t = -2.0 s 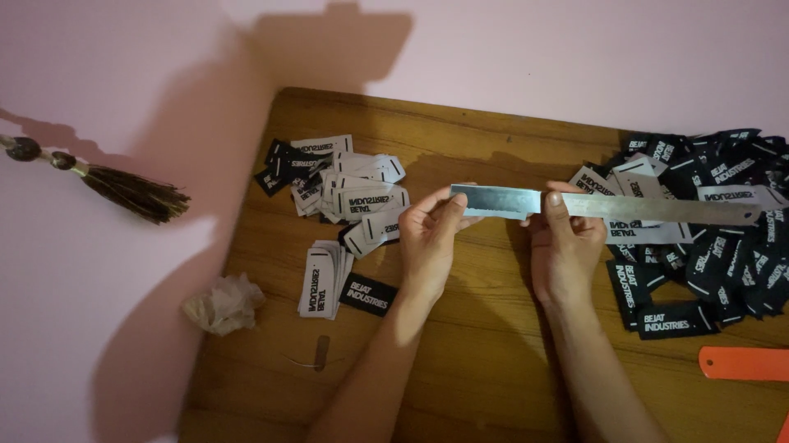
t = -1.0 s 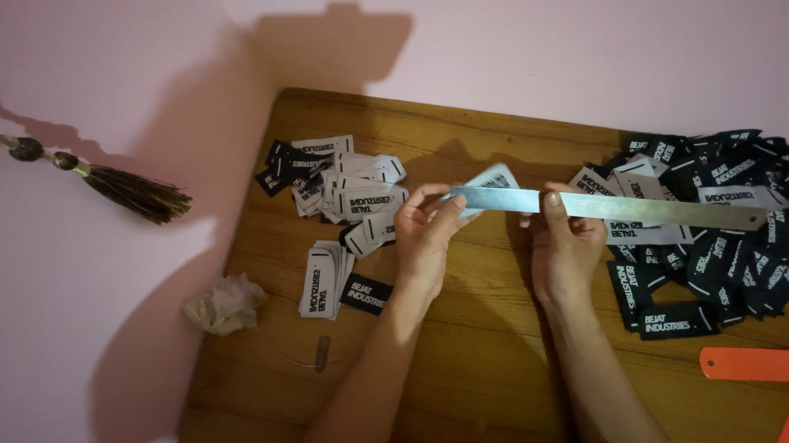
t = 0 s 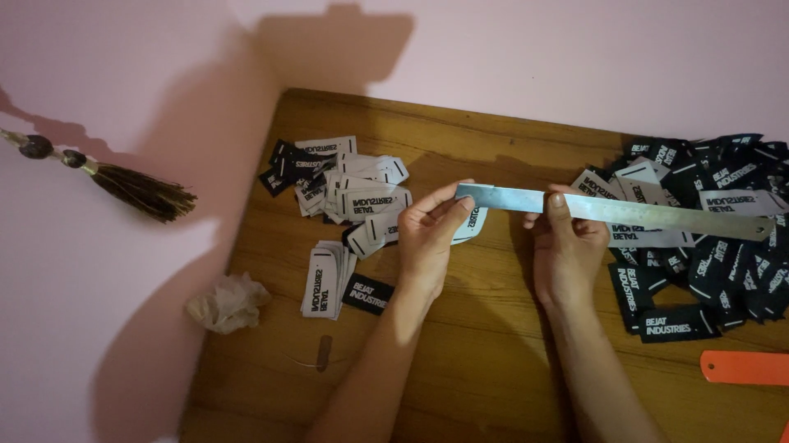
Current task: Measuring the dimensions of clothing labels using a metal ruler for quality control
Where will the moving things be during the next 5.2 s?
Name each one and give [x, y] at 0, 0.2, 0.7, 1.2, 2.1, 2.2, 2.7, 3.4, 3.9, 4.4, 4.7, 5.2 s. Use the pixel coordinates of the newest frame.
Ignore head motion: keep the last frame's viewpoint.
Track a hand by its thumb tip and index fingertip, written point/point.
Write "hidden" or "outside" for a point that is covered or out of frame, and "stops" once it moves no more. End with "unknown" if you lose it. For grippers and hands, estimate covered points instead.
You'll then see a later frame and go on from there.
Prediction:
left hand: [473, 202]/[465, 180] [474, 202]/[464, 180] [474, 201]/[464, 180] [473, 201]/[464, 181] [471, 202]/[463, 179] [470, 203]/[462, 179] [450, 187]/[464, 173] [437, 188]/[463, 176] [445, 186]/[467, 175] stops
right hand: [554, 194]/[550, 188] [555, 194]/[551, 188] [553, 194]/[549, 187] [551, 193]/[548, 188] [547, 194]/[546, 190] [546, 195]/[545, 190] [544, 195]/[541, 194] [549, 194]/[547, 190] [550, 194]/[548, 192] [544, 196]/[540, 194] [542, 195]/[539, 194] [534, 199]/[534, 197]

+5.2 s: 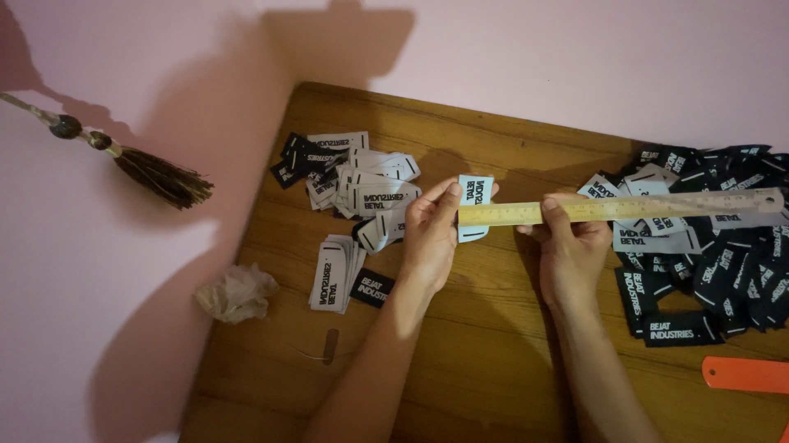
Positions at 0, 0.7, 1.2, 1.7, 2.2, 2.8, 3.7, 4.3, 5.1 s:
metal ruler: [621, 208] [620, 207] [619, 207] [618, 207] [617, 207] [616, 207] [618, 207] [624, 213] [586, 227]
left hand: [460, 184]/[475, 176] [458, 182]/[472, 172] [457, 180]/[471, 170] [455, 180]/[469, 169] [451, 179]/[466, 168] [448, 178]/[465, 168] [472, 188]/[477, 177] [491, 205]/[473, 184] [476, 194]/[460, 186]
right hand: [546, 200]/[546, 198] [545, 202]/[545, 200] [543, 202]/[543, 199] [538, 207]/[540, 205] [538, 207]/[539, 204] [537, 206]/[539, 205] [553, 196]/[552, 195] [568, 194]/[564, 190] [536, 211]/[522, 193]

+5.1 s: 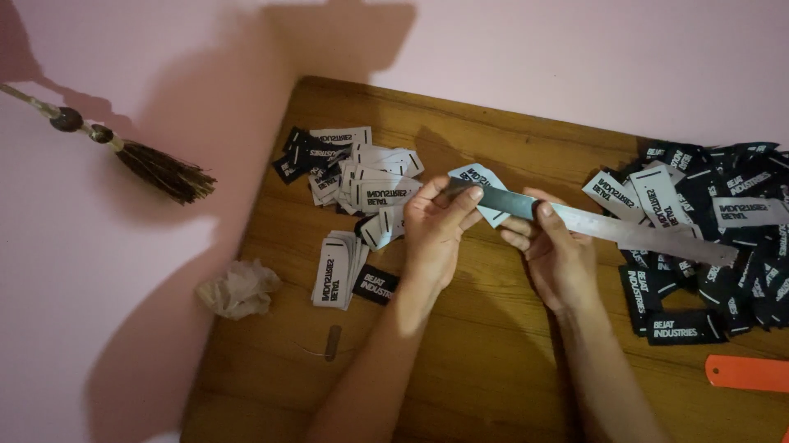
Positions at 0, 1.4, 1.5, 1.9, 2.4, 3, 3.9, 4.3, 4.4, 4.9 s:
metal ruler: [592, 225] [605, 226] [604, 225] [595, 220] [607, 223] stops
white printed clothing label: [482, 194] [497, 190] [498, 189] [495, 187] [498, 187] [497, 186] [503, 189] stops
right hand: [541, 209]/[527, 191] [536, 203]/[541, 185] [535, 203]/[539, 186] [532, 208]/[537, 191] [535, 204]/[542, 195] [538, 202]/[544, 185] [543, 201]/[556, 194] stops

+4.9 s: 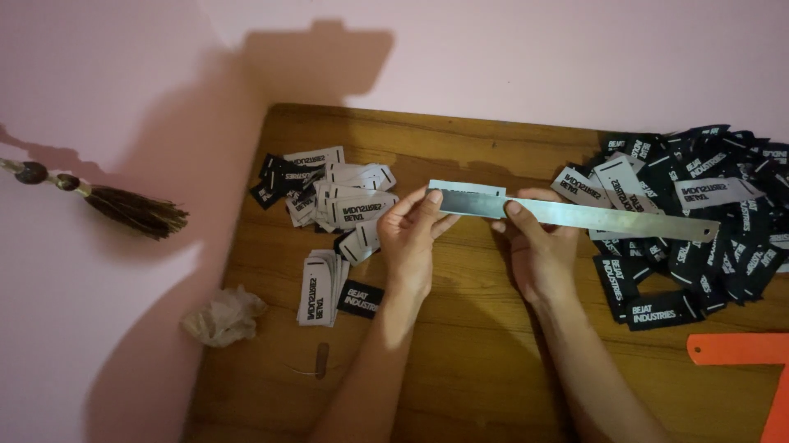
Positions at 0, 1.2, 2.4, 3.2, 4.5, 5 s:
metal ruler: [573, 215] [574, 181] [611, 214] [605, 211] stops
white printed clothing label: [467, 194] [413, 192] [380, 244] stops
left hand: [437, 194]/[436, 185] [406, 183]/[415, 172] [360, 199]/[336, 166] [309, 175]/[297, 149] [299, 189]/[318, 173] [322, 176]/[308, 137]
right hand: [504, 201]/[516, 193] [528, 208]/[558, 198] [576, 193]/[565, 187] [570, 194]/[559, 189] stops

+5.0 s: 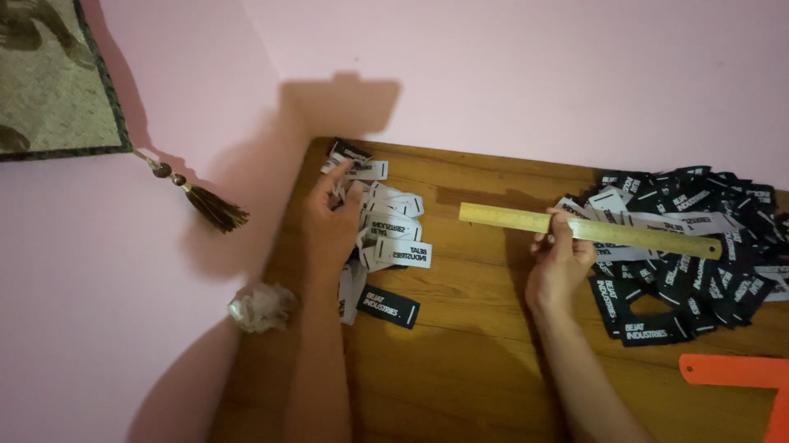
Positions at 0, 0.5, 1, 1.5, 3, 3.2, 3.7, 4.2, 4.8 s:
metal ruler: [589, 230] [589, 228] [594, 229] [613, 237] [589, 219] [606, 235] [599, 228] stops
white printed clothing label: hidden [356, 151] [371, 159] [447, 191] [467, 232] [474, 237] [476, 238] stops
left hand: [357, 190]/[348, 161] [368, 164]/[363, 156] [343, 160]/[349, 159] [457, 207]/[446, 170] [468, 222]/[466, 213] [473, 224]/[472, 215] [477, 225]/[474, 216] [481, 224]/[480, 216] [483, 225]/[481, 218]
right hand: [557, 214]/[549, 211] [561, 214]/[552, 208] [561, 213]/[552, 209] [589, 214]/[576, 207] [539, 212]/[532, 206] [497, 227]/[510, 205] [497, 226]/[506, 214] stops

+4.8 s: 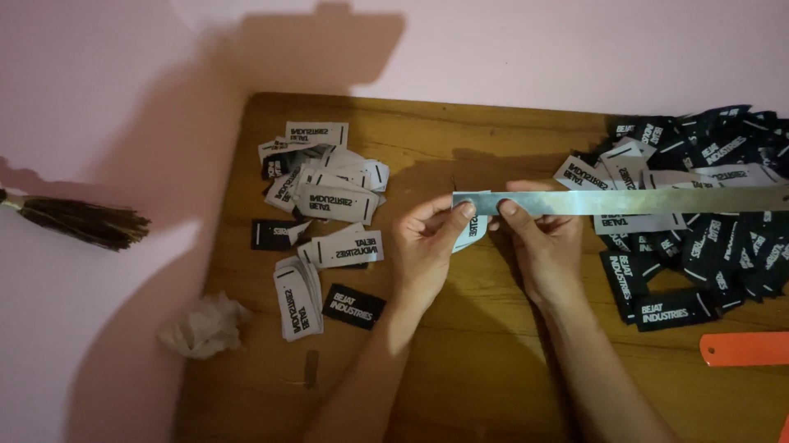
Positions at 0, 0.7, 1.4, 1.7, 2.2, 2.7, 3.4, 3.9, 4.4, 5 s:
left hand: [475, 206]/[472, 196] [470, 206]/[469, 196] [442, 194]/[461, 202] [434, 188]/[466, 193] [444, 197]/[464, 197] [463, 205]/[463, 199] [469, 207]/[469, 196] [467, 207]/[467, 192] [455, 202]/[460, 192] [433, 191]/[457, 187]
right hand: [499, 201]/[508, 183] [497, 203]/[505, 184] [497, 202]/[506, 186] [499, 200]/[507, 184] [497, 200]/[506, 183] [494, 206]/[502, 191] [495, 202]/[505, 186] [494, 203]/[503, 188] [491, 204]/[501, 193] [489, 207]/[497, 195]

